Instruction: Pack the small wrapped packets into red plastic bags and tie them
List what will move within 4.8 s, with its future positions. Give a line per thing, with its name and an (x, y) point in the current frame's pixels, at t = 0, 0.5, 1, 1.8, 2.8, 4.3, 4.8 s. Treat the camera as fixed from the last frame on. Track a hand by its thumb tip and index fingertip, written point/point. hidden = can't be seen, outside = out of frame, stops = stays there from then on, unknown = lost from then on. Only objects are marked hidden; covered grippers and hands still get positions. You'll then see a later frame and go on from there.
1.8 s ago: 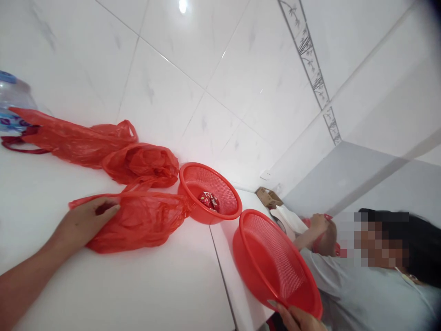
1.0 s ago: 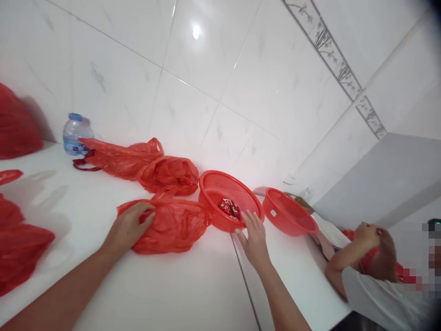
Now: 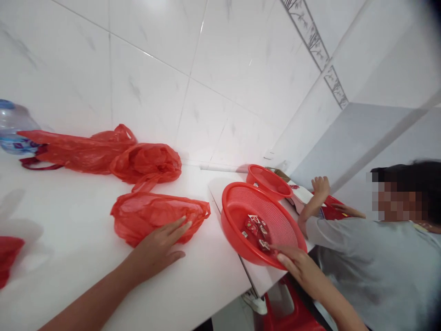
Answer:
right hand: (276, 255)/(269, 248) (144, 326)/(126, 319) outside outside outside unknown

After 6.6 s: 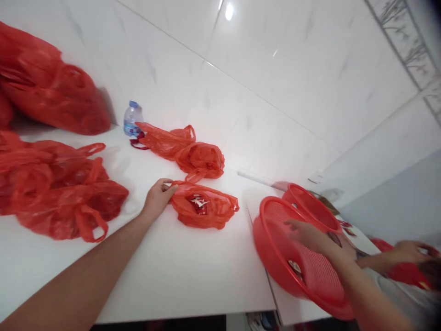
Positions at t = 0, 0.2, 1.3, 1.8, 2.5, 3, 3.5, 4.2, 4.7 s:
red plastic colander basket: (303, 256) (303, 256) (303, 256) (303, 256) (303, 256) (305, 254) (314, 261) (293, 223) (293, 223)
red plastic bag: (203, 206) (206, 206) hidden (206, 206) (202, 206) (207, 206) (211, 207) (211, 207) (235, 191)
handful of small wrapped packets: (296, 268) (296, 268) hidden (278, 225) (210, 207) (212, 209) (212, 209) (212, 209) hidden

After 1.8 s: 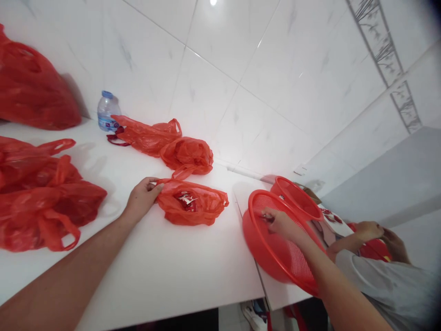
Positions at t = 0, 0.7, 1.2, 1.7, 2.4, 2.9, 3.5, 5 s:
red plastic colander basket: (287, 242) (287, 242) (290, 242) (299, 248) (281, 211) stops
red plastic bag: (192, 203) (191, 204) (192, 202) (191, 203) (194, 203) (208, 184) (201, 195) (195, 195)
handful of small wrapped packets: (266, 217) (198, 204) (201, 206) (201, 206) (201, 206) hidden hidden hidden
left hand: (165, 185)/(162, 182) (165, 185)/(162, 183) (166, 184)/(162, 182) (165, 184)/(161, 182) (166, 186)/(159, 181) (185, 140)/(176, 129) (186, 138)/(178, 122) (181, 175)/(184, 175)
right hand: (269, 224)/(265, 222) (203, 204)/(188, 193) (257, 244)/(257, 218) (269, 270)/(260, 241) (225, 210)/(230, 204) (244, 175)/(240, 180) (256, 178)/(249, 176) (213, 189)/(209, 185)

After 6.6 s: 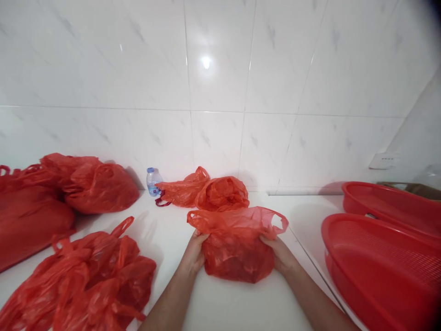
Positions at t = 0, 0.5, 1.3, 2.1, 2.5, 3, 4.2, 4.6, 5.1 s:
red plastic bag: (238, 246) (238, 246) (237, 252) (237, 254) (235, 261) (240, 264) (239, 259) (243, 259) (244, 258)
left hand: (213, 232)/(210, 222) (209, 229)/(212, 223) (211, 231)/(209, 222) (213, 225)/(217, 224) (215, 228)/(219, 233) (234, 237)/(226, 223) (230, 237)/(230, 241) (237, 244)/(236, 245) (237, 245)/(235, 248)
right hand: (260, 236)/(255, 231) (268, 237)/(256, 226) (260, 223)/(257, 225) (255, 221)/(254, 221) (244, 223)/(230, 229) (240, 229)/(241, 240) (237, 239)/(235, 226) (242, 236)/(238, 231) (251, 228)/(250, 223)

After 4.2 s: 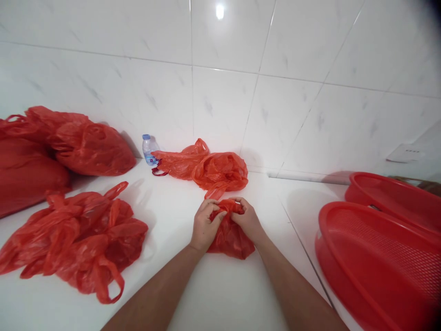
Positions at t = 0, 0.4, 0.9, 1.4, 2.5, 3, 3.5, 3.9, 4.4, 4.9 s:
red plastic bag: (229, 232) (233, 232) (234, 231) (233, 241) (243, 253) (124, 205) (110, 232) stops
left hand: (223, 211)/(222, 215) (229, 218)/(227, 219) (229, 219)/(226, 221) (234, 288)/(231, 301) (238, 275)/(243, 238) (102, 216)/(93, 188) (123, 261)/(124, 226) (130, 242)/(122, 222) (172, 223)/(173, 206) (222, 201)/(228, 196)
right hand: (230, 214)/(229, 201) (235, 212)/(231, 206) (245, 205)/(245, 200) (248, 203)/(250, 198) (247, 201)/(245, 197) (246, 202)/(244, 198) (245, 203)/(244, 199) (245, 203)/(244, 199) (242, 202)/(241, 200) (232, 204)/(231, 191)

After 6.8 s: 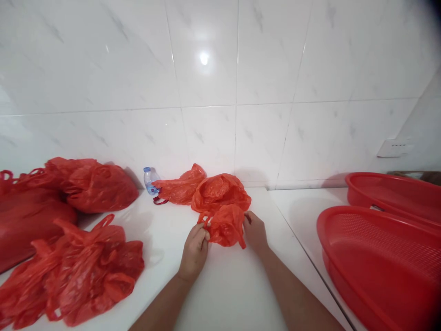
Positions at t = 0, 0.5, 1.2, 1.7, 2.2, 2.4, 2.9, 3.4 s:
red plastic bag: (226, 226) (224, 234) (227, 234) (226, 237) (219, 228) (224, 228) (230, 234) (216, 253)
left hand: (203, 237)/(208, 243) (201, 236)/(207, 238) (177, 227)/(183, 227) (212, 245)/(217, 233) (211, 240)/(216, 240) (207, 238)/(206, 240) (198, 236)/(198, 221) (213, 243)/(215, 236)
right hand: (245, 217)/(241, 219) (241, 235)/(244, 223) (262, 221)/(259, 229) (252, 225)/(250, 227) (230, 232)/(231, 230) (244, 225)/(244, 219) (249, 223)/(248, 221) (238, 229)/(233, 229)

